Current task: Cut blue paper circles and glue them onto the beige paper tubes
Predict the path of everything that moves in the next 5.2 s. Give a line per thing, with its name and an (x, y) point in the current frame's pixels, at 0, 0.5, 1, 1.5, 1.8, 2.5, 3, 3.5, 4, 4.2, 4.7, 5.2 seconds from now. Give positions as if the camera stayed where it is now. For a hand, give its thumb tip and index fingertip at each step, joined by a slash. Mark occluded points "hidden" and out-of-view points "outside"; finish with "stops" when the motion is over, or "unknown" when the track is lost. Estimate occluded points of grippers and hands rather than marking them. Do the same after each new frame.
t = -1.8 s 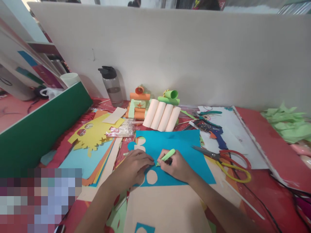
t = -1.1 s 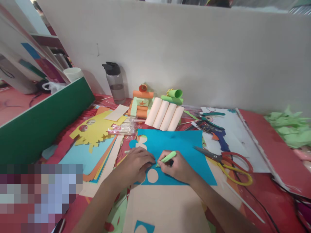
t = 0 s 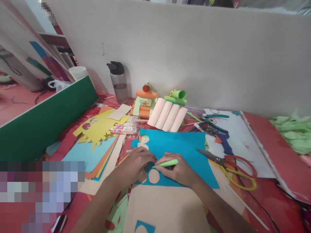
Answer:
green pen: (167, 164) (166, 165) (172, 161) (169, 157) (168, 150) (160, 153) (160, 154) (161, 152) (162, 151) (162, 149) stops
left hand: (140, 167)/(157, 164) (139, 168)/(156, 165) (147, 168)/(158, 166) (166, 178)/(166, 167) (173, 176)/(171, 169) (170, 179)/(168, 170) (169, 179)/(167, 172) (166, 177)/(165, 173) (165, 178)/(163, 172) (166, 179)/(163, 170) stops
right hand: (156, 168)/(155, 167) (155, 169)/(153, 168) (163, 156)/(158, 156) (160, 154)/(156, 155) (157, 152)/(154, 156) (153, 159)/(152, 159) (152, 159)/(153, 159) (152, 157)/(153, 158) (152, 154)/(154, 156) (153, 153)/(154, 156) (155, 149)/(156, 154) (155, 150)/(157, 154)

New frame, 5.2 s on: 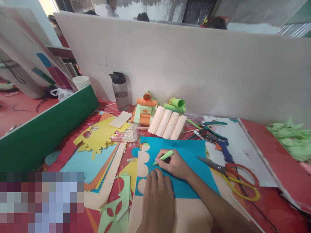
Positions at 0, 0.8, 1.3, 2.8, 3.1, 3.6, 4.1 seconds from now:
green pen: (165, 157) (167, 155) (170, 151) (165, 151) (162, 150) (160, 150) (159, 152)
clear pen cap: (131, 160) (131, 160) (131, 160) hidden (140, 153) (142, 154) (149, 153)
left hand: (170, 188)/(165, 178) (166, 189)/(165, 179) (160, 183)/(162, 182) (131, 154)/(128, 158) (136, 152)/(139, 151) (140, 154)/(143, 155) (149, 155)/(151, 153)
right hand: (156, 158)/(158, 163) (159, 158)/(163, 162) (161, 152)/(166, 156) (163, 149)/(163, 149) (163, 149)/(162, 150) (161, 149)/(159, 150) (160, 153)/(155, 151)

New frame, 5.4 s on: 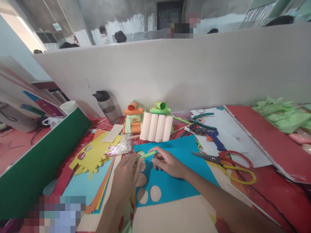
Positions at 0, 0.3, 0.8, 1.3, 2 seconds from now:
green pen: (147, 155) (124, 153) (128, 157) (128, 156) hidden
blue paper sheet with circular holes: (169, 168) (169, 168) (169, 168) (169, 168) (175, 176)
left hand: (140, 159)/(141, 158) (122, 157)/(121, 158) (119, 164)/(120, 164) (123, 164)/(122, 166) (140, 162)/(139, 161)
right hand: (151, 159)/(148, 155) (152, 158)/(148, 152) (152, 158)/(149, 154) (151, 158)/(148, 155) (175, 156)/(172, 155)

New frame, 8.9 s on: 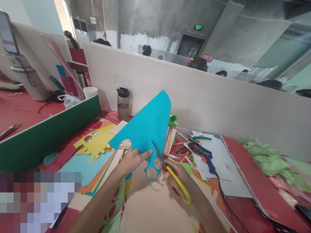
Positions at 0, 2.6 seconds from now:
blue paper sheet with circular holes: (145, 131) (152, 146)
scissors with red and yellow handles: (166, 166) (160, 170)
left hand: (152, 151)/(141, 160) (155, 147)/(149, 151)
right hand: (160, 169)/(160, 169) (157, 175)/(153, 170)

